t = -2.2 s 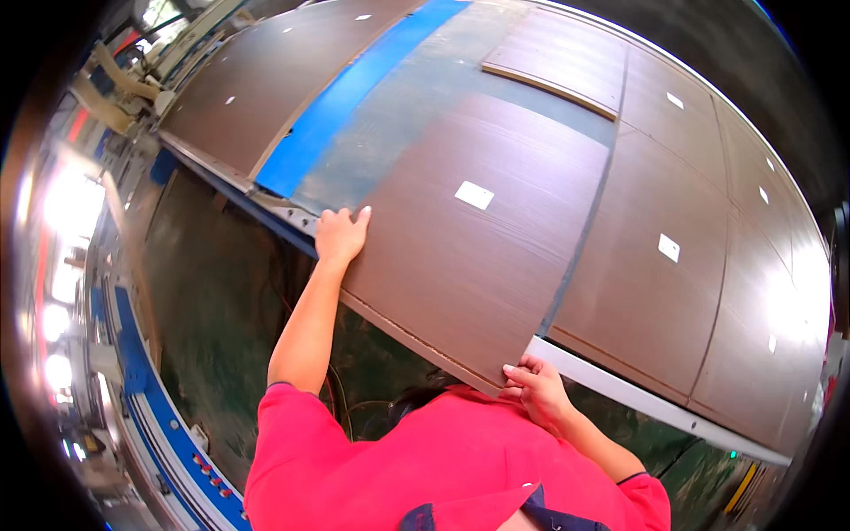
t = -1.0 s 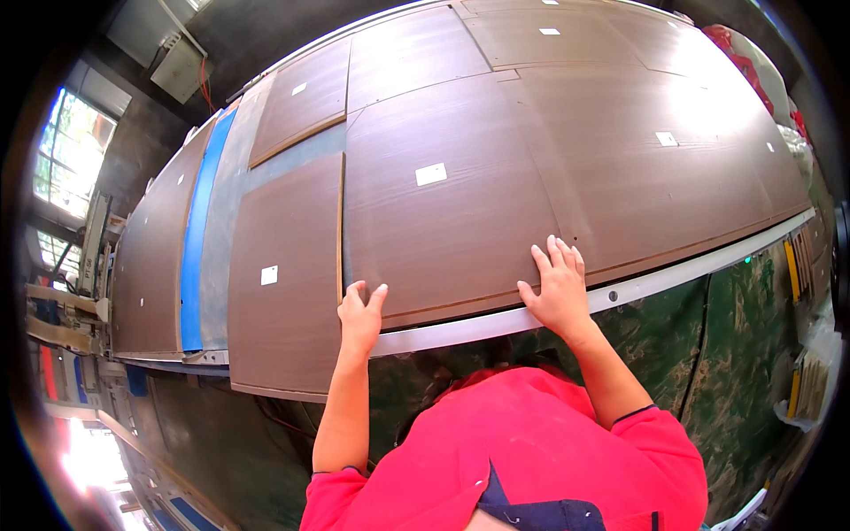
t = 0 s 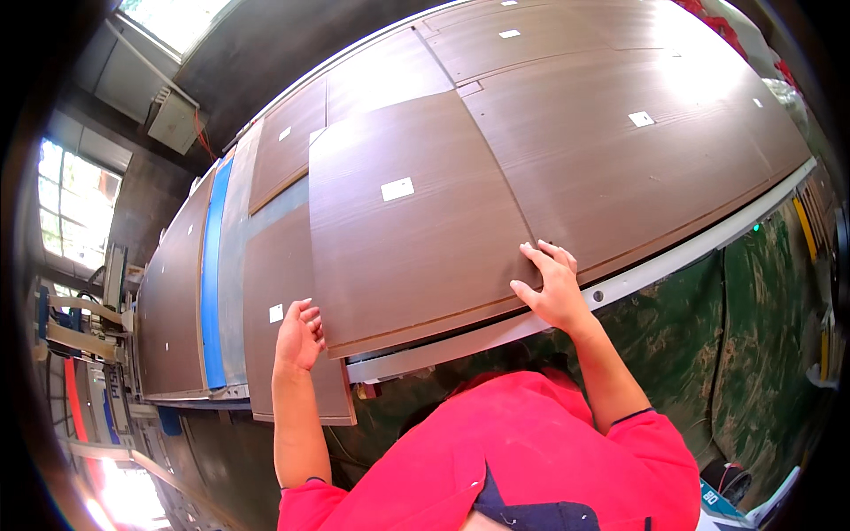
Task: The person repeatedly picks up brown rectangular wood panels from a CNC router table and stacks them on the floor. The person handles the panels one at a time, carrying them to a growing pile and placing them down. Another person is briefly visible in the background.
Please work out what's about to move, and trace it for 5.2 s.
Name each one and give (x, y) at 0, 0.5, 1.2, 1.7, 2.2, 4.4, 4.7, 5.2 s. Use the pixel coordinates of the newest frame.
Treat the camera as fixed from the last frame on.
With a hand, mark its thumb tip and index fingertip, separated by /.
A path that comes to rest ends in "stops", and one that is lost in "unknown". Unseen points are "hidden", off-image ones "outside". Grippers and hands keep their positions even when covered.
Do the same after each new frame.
grooved brown wood panel with white label: (405, 210) (409, 209) (403, 208) (370, 252) (307, 308) (320, 303) (324, 309) (296, 312)
left hand: (307, 302)/(323, 307) (324, 282)/(340, 291) (303, 272)/(318, 283) (275, 317)/(299, 326) (246, 378)/(269, 382) (254, 366)/(255, 375) (252, 369)/(252, 379) (301, 198)/(295, 203)
right hand: (519, 287)/(526, 250) (518, 281)/(527, 247) (519, 257)/(515, 235) (491, 316)/(486, 284) (380, 358)/(383, 323) (340, 371)/(360, 330) (340, 359)/(349, 327) (450, 102)/(462, 84)

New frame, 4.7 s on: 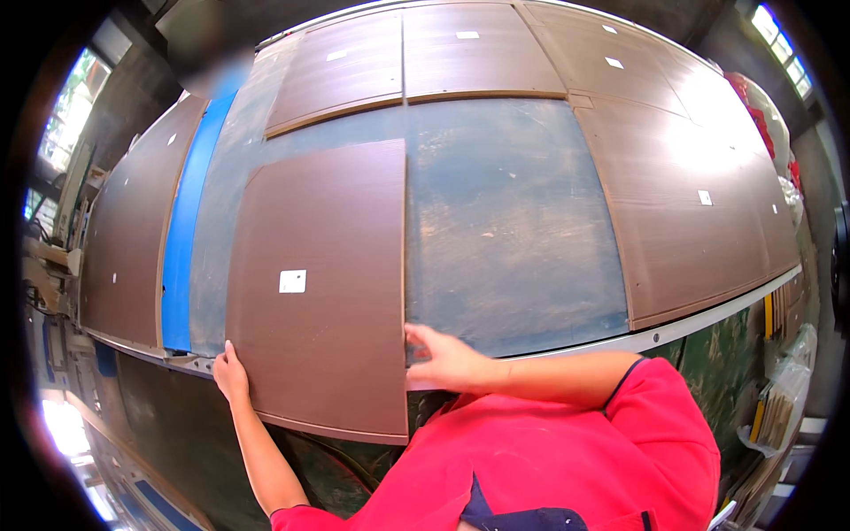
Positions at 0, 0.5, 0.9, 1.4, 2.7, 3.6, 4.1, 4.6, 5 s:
grooved brown wood panel with white label: (319, 276) (292, 277) (292, 277) (292, 277) (292, 277) (292, 277) (292, 277) (292, 277) hidden
brown wood panel with drilled holes: (471, 46) (471, 46) (474, 45) (473, 46) (473, 29) (407, 143) (304, 333) (289, 271) (298, 321)
left hand: (230, 344)/(225, 353) (367, 147)/(347, 148) (424, 102)/(395, 104) (433, 106)/(403, 94) (422, 43)/(427, 53) (338, 259)/(335, 257) (294, 443)/(288, 433) (260, 375)/(260, 371) (272, 423)/(267, 405)
right hand: (409, 373)/(404, 328) (552, 107)/(566, 94) (555, 103)/(564, 83) (548, 97)/(554, 75) (563, 57)/(559, 58) (596, 265)/(591, 272) (492, 428)/(488, 396) (430, 364)/(436, 333) (440, 447)/(438, 411)

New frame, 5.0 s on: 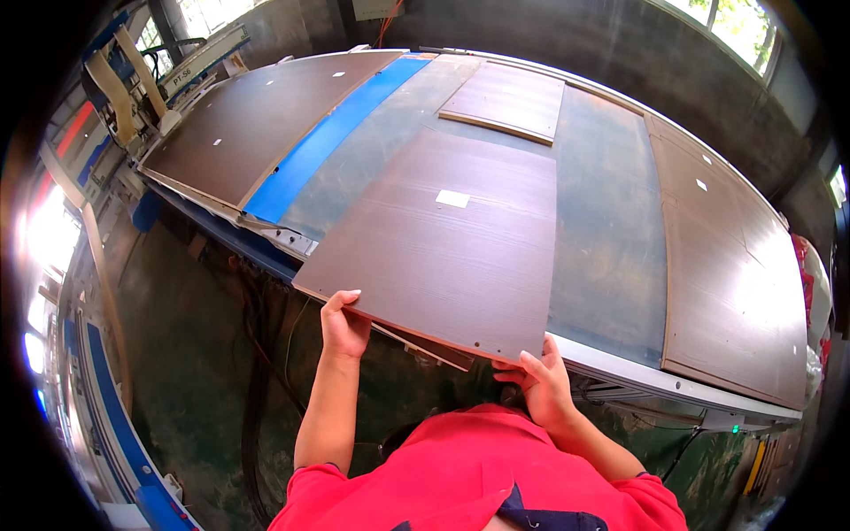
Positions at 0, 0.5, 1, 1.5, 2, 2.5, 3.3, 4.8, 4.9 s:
brown wood panel with drilled holes: (446, 222) (442, 223) (439, 225) (443, 222) (441, 224) (435, 235) (432, 243) (429, 261) (429, 261)
left hand: (353, 293)/(357, 278) (328, 308)/(324, 298) (379, 304)/(383, 306) (378, 305)/(379, 311) (370, 312)/(369, 316) (362, 329)/(366, 329) (361, 327)/(366, 326) (339, 267)/(322, 262) (349, 261)/(333, 256)
right hand: (520, 358)/(524, 335) (498, 371)/(504, 364) (487, 334)/(513, 297) (481, 337)/(506, 304) (556, 165)/(560, 163) (528, 144)/(531, 136) (531, 137)/(532, 134) (538, 132)/(531, 122) (538, 130)/(530, 123)

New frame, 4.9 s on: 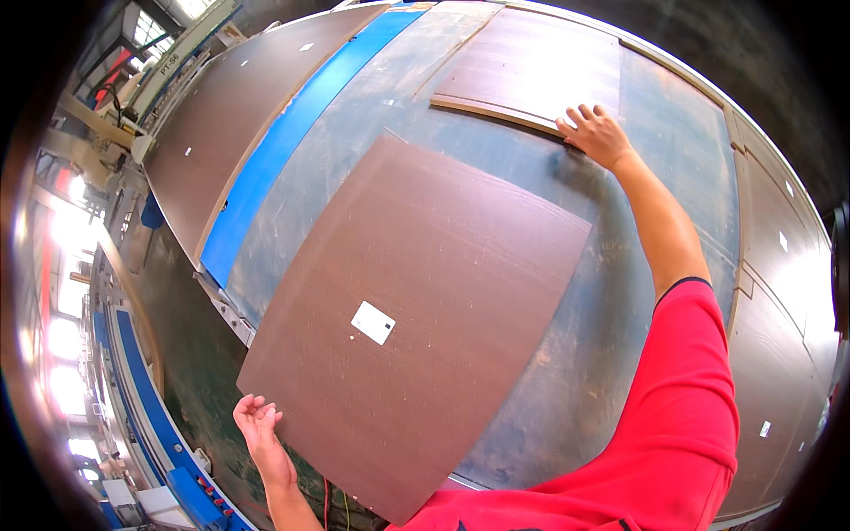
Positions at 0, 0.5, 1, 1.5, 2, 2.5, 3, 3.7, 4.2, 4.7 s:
grooved brown wood panel with drilled holes: (534, 66) (529, 57) (524, 30) (517, 33) (448, 64) (386, 238) (367, 362) (369, 395) (418, 334) (438, 314)
left hand: (265, 412)/(252, 396) (289, 400)/(279, 384) (382, 374)/(387, 362) (359, 387)/(367, 379) (313, 444)/(308, 432) (341, 455)/(330, 443) (344, 453)/(332, 439) (341, 457)/(324, 443) (306, 345)/(282, 317) (306, 300)/(293, 282)
right hand: (576, 133)/(562, 121) (567, 113)/(567, 95) (580, 55)/(576, 39) (588, 64)/(587, 64) (574, 110)/(582, 104) (538, 304)/(539, 292) (479, 412)/(475, 403) (504, 439)/(532, 418) (524, 396)/(549, 375) (511, 421)/(532, 404)

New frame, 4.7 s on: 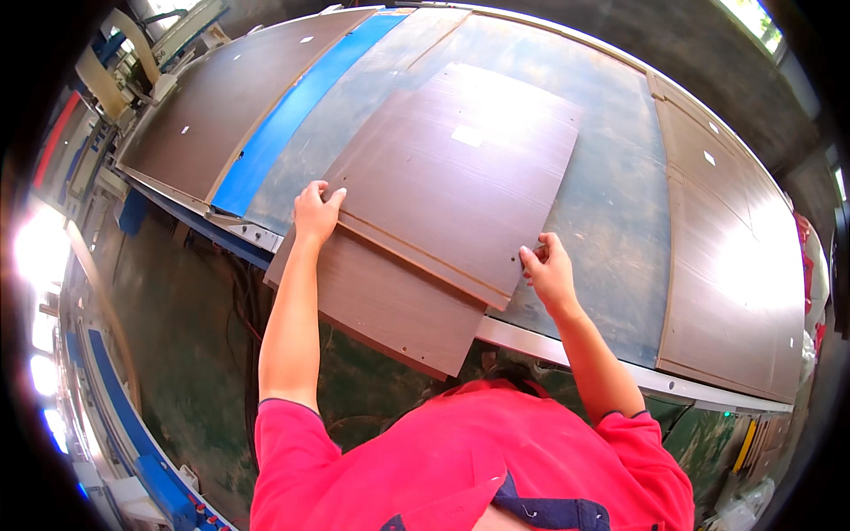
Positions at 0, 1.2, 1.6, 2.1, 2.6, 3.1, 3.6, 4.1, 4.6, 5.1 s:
grooved brown wood panel with drilled holes: (458, 166) (396, 226) (402, 213) (403, 215) (394, 234) (377, 273) (375, 272) (375, 265) (383, 255) (382, 259)
left hand: (340, 192)/(324, 186) (290, 276)/(273, 265) (310, 310)/(299, 314) (350, 305)/(353, 304) (330, 351)/(337, 341) (309, 388)/(319, 375) (315, 387)/(315, 374) (313, 392)/(322, 375) (313, 394)/(324, 372) (305, 392)/(315, 372)
right hand: (522, 250)/(533, 242) (497, 331)/(508, 306) (483, 324)/(500, 303) (522, 143)/(539, 127) (498, 136)/(509, 132) (490, 156)/(494, 150) (467, 146)/(478, 152) (479, 136)/(498, 150) (463, 104)/(482, 118) (428, 127)/(431, 147)

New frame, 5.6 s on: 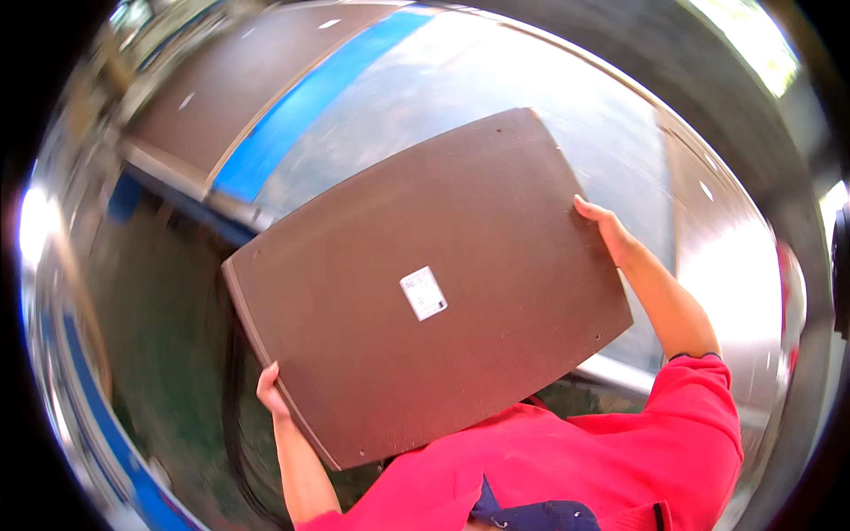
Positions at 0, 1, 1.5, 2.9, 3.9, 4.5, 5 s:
grooved brown wood panel with drilled holes: (425, 285) (437, 273) (547, 368) (726, 493) (751, 509) hidden hidden
left hand: (271, 368)/(290, 351) (412, 116)/(427, 138) (612, 229)/(618, 252) (757, 427)/(751, 433) (768, 460)/(763, 464) (765, 491)/(763, 493) (768, 495)/(766, 496)
right hand: (577, 197)/(557, 211) (453, 472)/(464, 449) outside/(456, 521) outside unknown

